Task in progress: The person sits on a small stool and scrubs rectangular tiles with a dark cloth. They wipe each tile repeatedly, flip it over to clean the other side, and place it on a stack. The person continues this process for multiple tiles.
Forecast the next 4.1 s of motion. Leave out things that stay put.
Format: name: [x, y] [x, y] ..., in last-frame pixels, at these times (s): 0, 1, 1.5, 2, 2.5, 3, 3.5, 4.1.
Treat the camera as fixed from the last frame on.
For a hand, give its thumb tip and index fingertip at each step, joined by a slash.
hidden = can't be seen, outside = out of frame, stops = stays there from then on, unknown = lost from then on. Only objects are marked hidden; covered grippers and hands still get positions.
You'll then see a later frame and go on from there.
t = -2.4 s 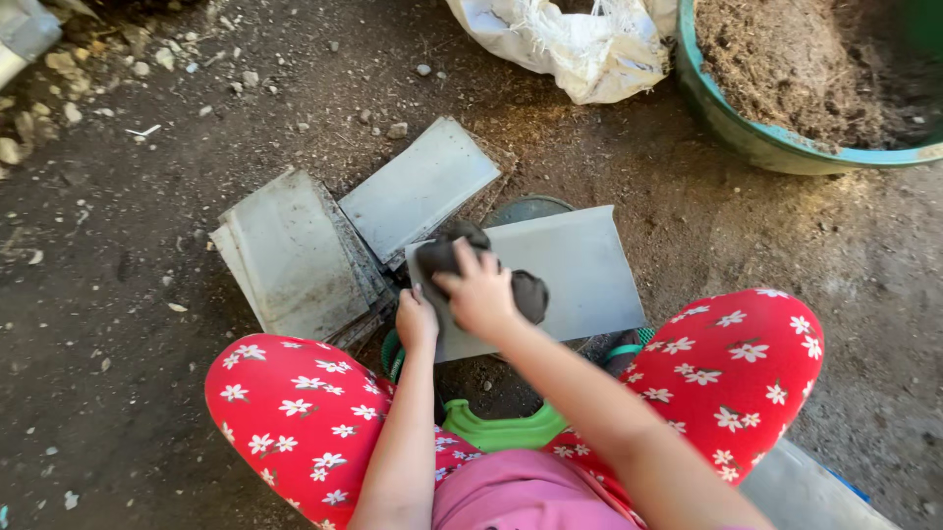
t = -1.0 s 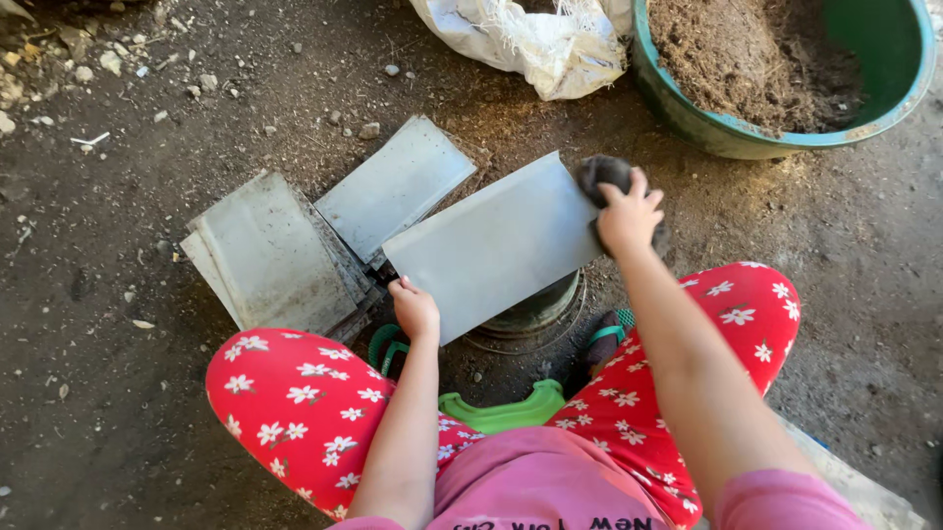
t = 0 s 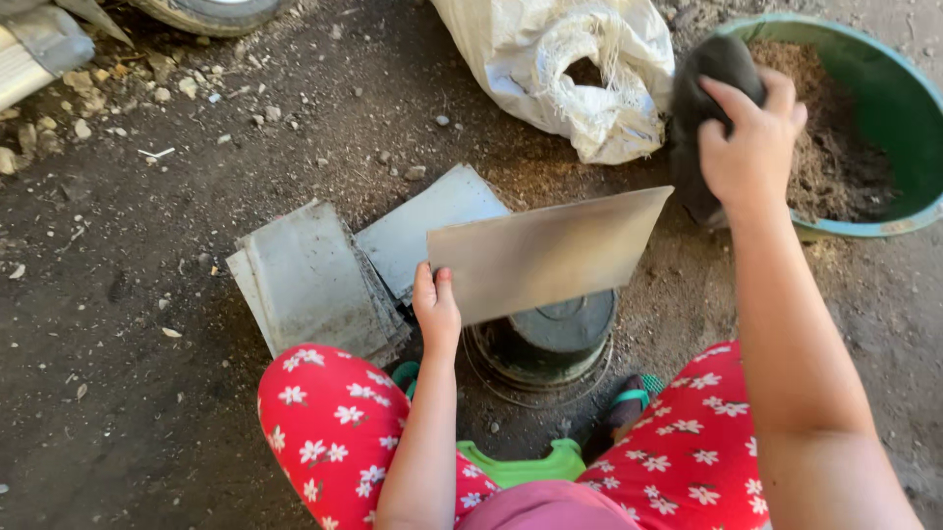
dark cloth: [713, 125] [652, 247] [531, 311] [699, 242] [699, 258] [516, 194] [492, 152] [551, 240]
gray rectangular tile: [542, 255] [511, 214] [521, 118] [559, 237] [544, 296] [549, 303] stops
left hand: [445, 269]/[446, 270] [402, 287]/[399, 294] [442, 220]/[437, 213] [476, 293]/[482, 290] [453, 346]/[462, 332] [436, 221]/[463, 231] [331, 214]/[381, 202] [422, 268]/[400, 279]
right hand: [721, 136]/[706, 97] [687, 223]/[674, 208] [547, 268]/[537, 252] [737, 236]/[734, 203] [738, 248]/[728, 222] [527, 199]/[532, 155] [487, 170]/[461, 147] [558, 259]/[540, 235]

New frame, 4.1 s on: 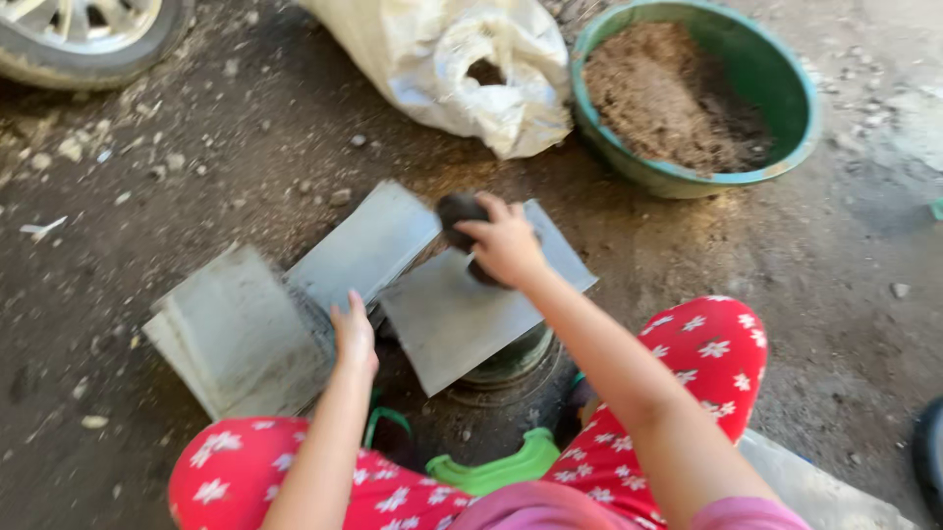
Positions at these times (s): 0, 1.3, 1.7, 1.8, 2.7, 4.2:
dark cloth: [471, 233] [463, 279] [599, 224] [580, 199] [605, 214] [576, 236]
gray rectangular tile: [483, 299] [475, 308] [477, 304] [484, 298] [483, 309] [465, 281]
left hand: [351, 285]/[332, 301] [377, 345]/[379, 356] [382, 347]/[384, 354] [410, 359]/[415, 366] [465, 394]/[465, 398] [379, 312]/[373, 326]
right hand: [482, 250]/[460, 230] [434, 290]/[419, 276] [572, 216]/[574, 201] [561, 208]/[551, 190] [595, 221]/[582, 203] [575, 240]/[558, 218]

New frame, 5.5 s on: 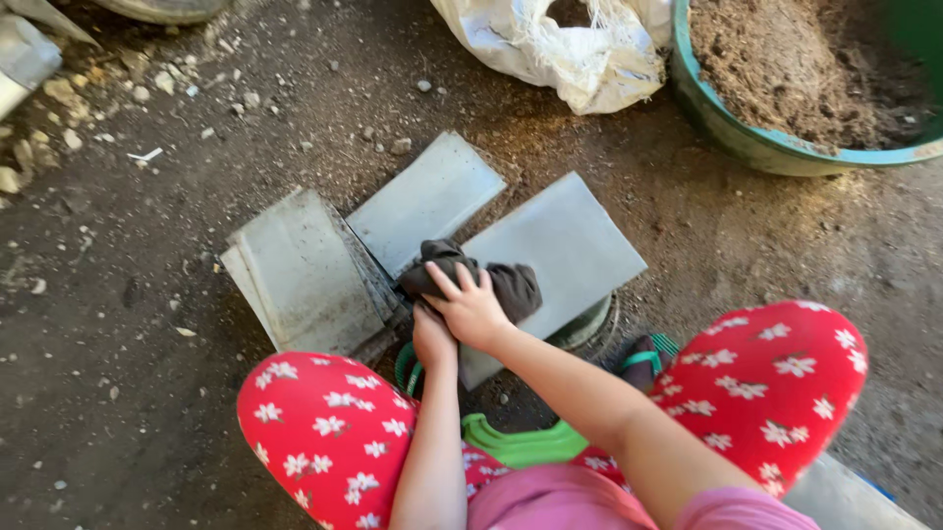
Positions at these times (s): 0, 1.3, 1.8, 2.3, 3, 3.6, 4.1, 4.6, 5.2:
dark cloth: [474, 283] [682, 260] [460, 215] [664, 184] [621, 159] [500, 296] [564, 291] stops
gray rectangular tile: [533, 272] [524, 269] [518, 213] [487, 226] [492, 171] [439, 160] [528, 193] outside outside
left hand: [432, 301]/[428, 302] [426, 285]/[434, 280] [413, 281]/[409, 281] [392, 279]/[400, 289] [401, 287]/[410, 267] [367, 281]/[376, 259] [403, 288]/[416, 266] [443, 268]/[434, 249] [413, 284]/[403, 270]
right hand: [441, 309]/[426, 295] [665, 253]/[662, 231] [474, 252]/[441, 228] [691, 152]/[674, 131] [650, 157]/[654, 126] [500, 307]/[511, 284] [569, 281]/[565, 246] outside outside

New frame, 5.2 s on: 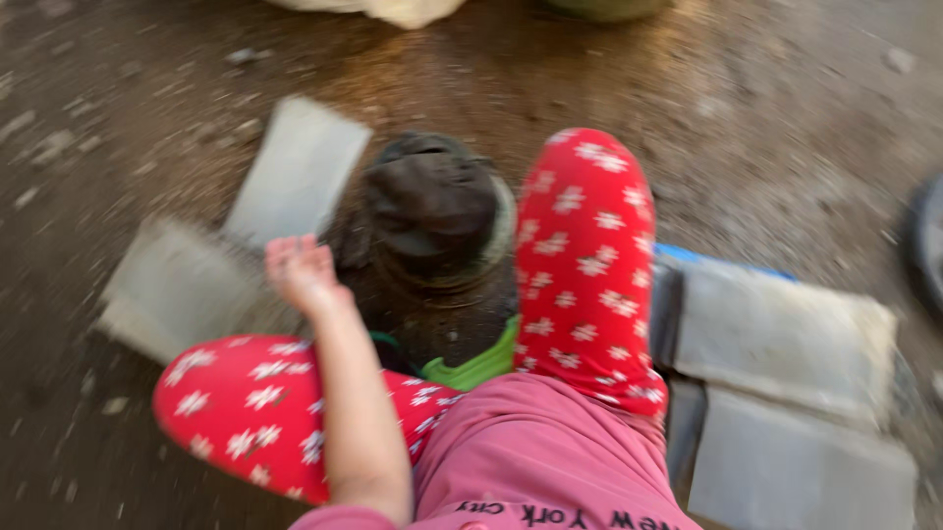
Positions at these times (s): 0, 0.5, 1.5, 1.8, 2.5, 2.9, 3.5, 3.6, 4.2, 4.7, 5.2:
dark cloth: [427, 203] [427, 203] [427, 203] [427, 203] [427, 203] [427, 203] [427, 203] [423, 180] [443, 68] [344, 259] [514, 56]
gray rectangular tile: [192, 294] [192, 294] [192, 294] [199, 303] [191, 295] [193, 292] [158, 304] [125, 294] [285, 159] [406, 196] [400, 195]
left hand: [290, 249]/[277, 241] [315, 274]/[306, 272] [291, 314]/[287, 310] [283, 309]/[287, 300] [298, 277]/[296, 276] [277, 275]/[280, 269] [219, 297]/[205, 308] [195, 305]/[167, 312] [282, 263]/[270, 248] [384, 299]/[377, 284] [386, 291]/[382, 280]

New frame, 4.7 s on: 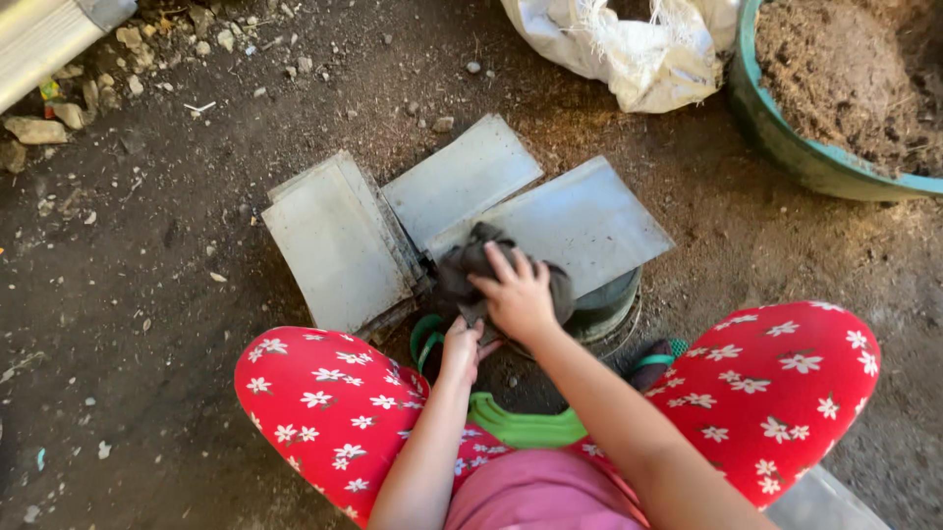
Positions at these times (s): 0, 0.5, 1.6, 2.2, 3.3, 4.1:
dark cloth: [498, 277] [737, 188] [700, 182] [737, 218] [750, 184] [722, 136]
left hand: [481, 322]/[481, 305] [488, 317]/[488, 305] [474, 305]/[478, 303] [483, 314]/[483, 309] [742, 110]/[747, 111] [701, 49]/[726, 86]
right hand: [496, 294]/[476, 275] [694, 177]/[680, 158] [675, 185]/[666, 164] [708, 213]/[701, 193] [777, 173]/[771, 134] [746, 195]/[743, 146]

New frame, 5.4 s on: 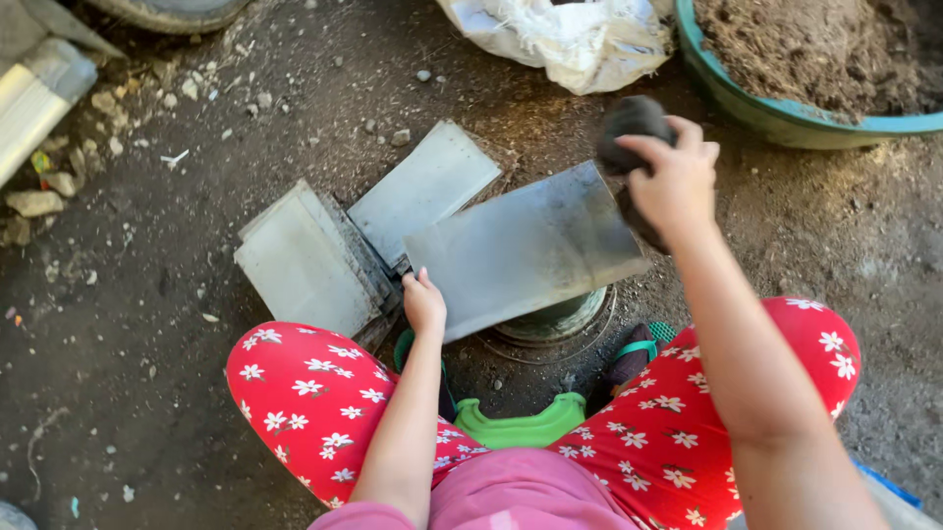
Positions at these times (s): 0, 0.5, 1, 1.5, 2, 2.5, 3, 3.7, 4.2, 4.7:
dark cloth: [638, 162] [497, 248] [626, 129] [589, 236] [586, 117] [581, 155] [672, 123] [666, 143] [516, 229] [659, 189]
gray rectangular tile: [523, 250] [521, 267] [513, 264] [498, 262] [488, 243] [465, 249] [463, 206] [457, 209] [471, 116] [448, 148]
left hand: [422, 260]/[417, 270] [418, 294]/[424, 301] [416, 285]/[422, 294] [415, 286]/[419, 294] [401, 247]/[405, 253] [386, 254]/[388, 260] [367, 255]/[371, 269] [365, 265]/[368, 273] [404, 240]/[403, 249] [378, 238]/[384, 253]
right hand: [634, 179]/[617, 147] [472, 262]/[453, 249] [607, 157]/[591, 139] [578, 258]/[560, 243] [602, 126]/[572, 95] [584, 159]/[570, 154] [690, 124]/[671, 83] [707, 118]/[700, 81] [552, 186]/[538, 183] [684, 184]/[676, 143]

